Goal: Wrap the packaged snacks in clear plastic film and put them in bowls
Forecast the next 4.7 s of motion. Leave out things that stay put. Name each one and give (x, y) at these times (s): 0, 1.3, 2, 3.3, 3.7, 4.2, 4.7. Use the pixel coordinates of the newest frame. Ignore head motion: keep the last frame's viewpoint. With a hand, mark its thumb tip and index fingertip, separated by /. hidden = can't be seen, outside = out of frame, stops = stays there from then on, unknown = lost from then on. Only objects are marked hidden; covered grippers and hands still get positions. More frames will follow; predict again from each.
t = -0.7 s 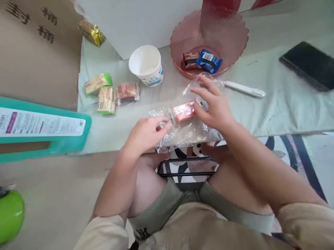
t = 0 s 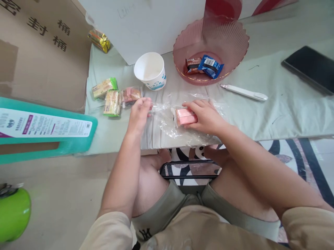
pink snack packet: (186, 116) (206, 67) stops
clear plastic film sheet: (185, 128) (188, 119) (187, 130) (199, 115) (192, 114) (188, 107) (189, 104)
left hand: (154, 102)/(152, 103) (163, 99)/(163, 103) (161, 98)/(162, 104) (169, 112)/(161, 97) (176, 113)/(176, 114) (158, 98)/(149, 105) (165, 106)/(150, 108)
right hand: (185, 124)/(181, 106) (199, 72)/(206, 38) (206, 126)/(202, 117) (231, 100)/(227, 93) (201, 125)/(198, 121) (223, 130)/(210, 105) (223, 105)/(217, 111)

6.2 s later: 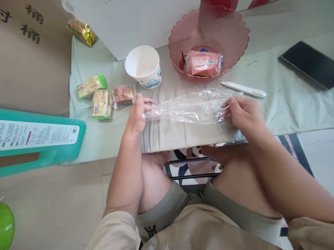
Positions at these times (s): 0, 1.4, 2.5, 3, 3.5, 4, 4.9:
clear plastic film sheet: (189, 108) (194, 108) (189, 112) (182, 124) (191, 129) (189, 120) (183, 111)
left hand: (132, 93)/(154, 109) (163, 104)/(158, 110) (155, 118)/(155, 102) (159, 123)/(161, 108) (155, 102)/(155, 95) (163, 104)/(155, 106) (174, 108)/(173, 102)
right hand: (224, 97)/(221, 109) (230, 98)/(228, 107) (222, 102)/(230, 84) (193, 116)/(183, 92) (191, 120)/(194, 121) (197, 114)/(199, 115) (192, 104)/(191, 105)

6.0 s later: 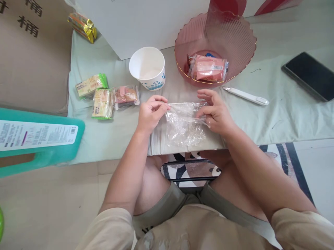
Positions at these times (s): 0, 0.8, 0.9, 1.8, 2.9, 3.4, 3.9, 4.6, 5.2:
clear plastic film sheet: (185, 122) (178, 123) (178, 124) (187, 116) (187, 123) (186, 119) (185, 110) (139, 53) hidden
left hand: (166, 106)/(170, 109) (174, 111)/(170, 96) (176, 111)/(173, 101) (175, 111)/(175, 107) (188, 122)/(192, 109) (190, 113)/(186, 109) (183, 99)/(175, 107) (140, 66)/(142, 58) (139, 46)/(141, 47)
right hand: (201, 115)/(195, 120) (189, 136)/(183, 139) (188, 138)/(183, 141) (198, 113)/(198, 109) (190, 126)/(185, 125) (190, 117)/(190, 112) (191, 104)/(192, 108) (175, 96)/(174, 100) (177, 102)/(175, 106)

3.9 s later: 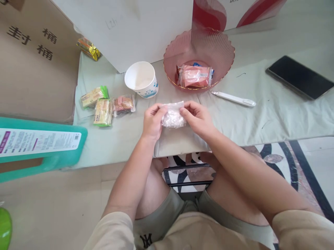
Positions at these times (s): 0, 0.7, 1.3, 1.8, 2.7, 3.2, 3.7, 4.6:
clear plastic film sheet: (173, 115) (130, 69) hidden hidden hidden hidden hidden hidden
brown and red snack packet: (124, 104) (124, 104) (124, 104) (126, 106) (155, 111) (164, 105) (146, 107) (166, 118)
clear plastic film sheet: (124, 104) (124, 104) (124, 104) (128, 106) (154, 110) (164, 105) (145, 105) (166, 118)
white utility knife: (234, 99) (234, 99) (234, 99) (234, 99) (211, 110) (173, 119) (169, 124) (214, 100)
left hand: (170, 105)/(165, 112) (133, 79)/(133, 72) (131, 63)/(133, 63) (127, 111)/(117, 100) (154, 109)/(158, 109) (166, 115)/(161, 101) (142, 108)/(143, 101) (161, 119)/(158, 110)
right hand: (177, 109)/(180, 113) (164, 102)/(164, 106) (166, 108)/(165, 111) (174, 112)/(174, 116) (206, 112)/(208, 112) (168, 115)/(172, 128) (168, 127)/(175, 138) (211, 101)/(210, 98)

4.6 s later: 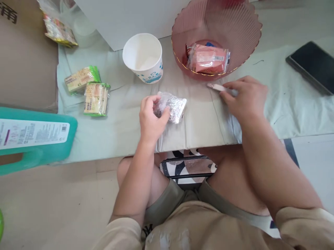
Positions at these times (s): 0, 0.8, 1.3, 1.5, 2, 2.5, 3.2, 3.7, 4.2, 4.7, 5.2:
brown and red snack packet: (171, 108) (181, 112) (182, 109) (181, 109) (181, 109) (182, 113) (178, 109) (177, 110) (177, 109) (178, 108) (185, 104)
clear plastic film sheet: (171, 108) (176, 112) (182, 107) (182, 107) (181, 109) (185, 128) (180, 129) (176, 128) (177, 128) (176, 127) (180, 123)
white utility knife: (225, 90) (245, 85) stops
left hand: (165, 109)/(162, 99) (162, 106)/(159, 106) (146, 100)/(141, 102) (157, 104)/(147, 93) (149, 110)/(146, 115) (164, 147)/(170, 142) (159, 116)/(158, 102) (158, 115)/(160, 96) (149, 96)/(147, 96) (152, 102)/(151, 105) (148, 102)/(145, 105)
right hand: (222, 92)/(221, 88) (198, 104)/(188, 107) (224, 94)/(221, 92) (219, 96)/(216, 87) (219, 111)/(220, 115) (204, 129)/(202, 132) (194, 114)/(186, 109) (182, 118)/(170, 97) (179, 119)/(172, 103) (178, 117)/(174, 100) (184, 111)/(177, 94)

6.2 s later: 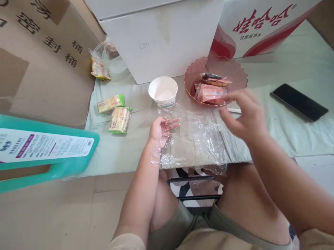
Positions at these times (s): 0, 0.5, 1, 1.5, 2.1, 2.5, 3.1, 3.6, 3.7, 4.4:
clear plastic film sheet: (192, 138) (193, 138) (191, 135) (198, 135) (198, 136) (193, 131) (190, 127) (194, 127) (195, 128) (195, 134)
left hand: (167, 121)/(164, 122) (167, 125)/(168, 120) (161, 126)/(155, 111) (184, 170)/(186, 150) (168, 133)/(172, 137) (168, 131)/(169, 134) (159, 123)/(161, 131) (161, 121)/(162, 127) (161, 124)/(162, 127) (182, 131)/(186, 125)
right hand: (219, 106)/(217, 98) (224, 122)/(229, 110) (200, 165)/(180, 163) (213, 156)/(193, 152) (272, 162)/(229, 133) (218, 144)/(213, 140) (219, 123)/(219, 125) (225, 121)/(223, 124) (225, 124)/(223, 126) (208, 132)/(200, 124)

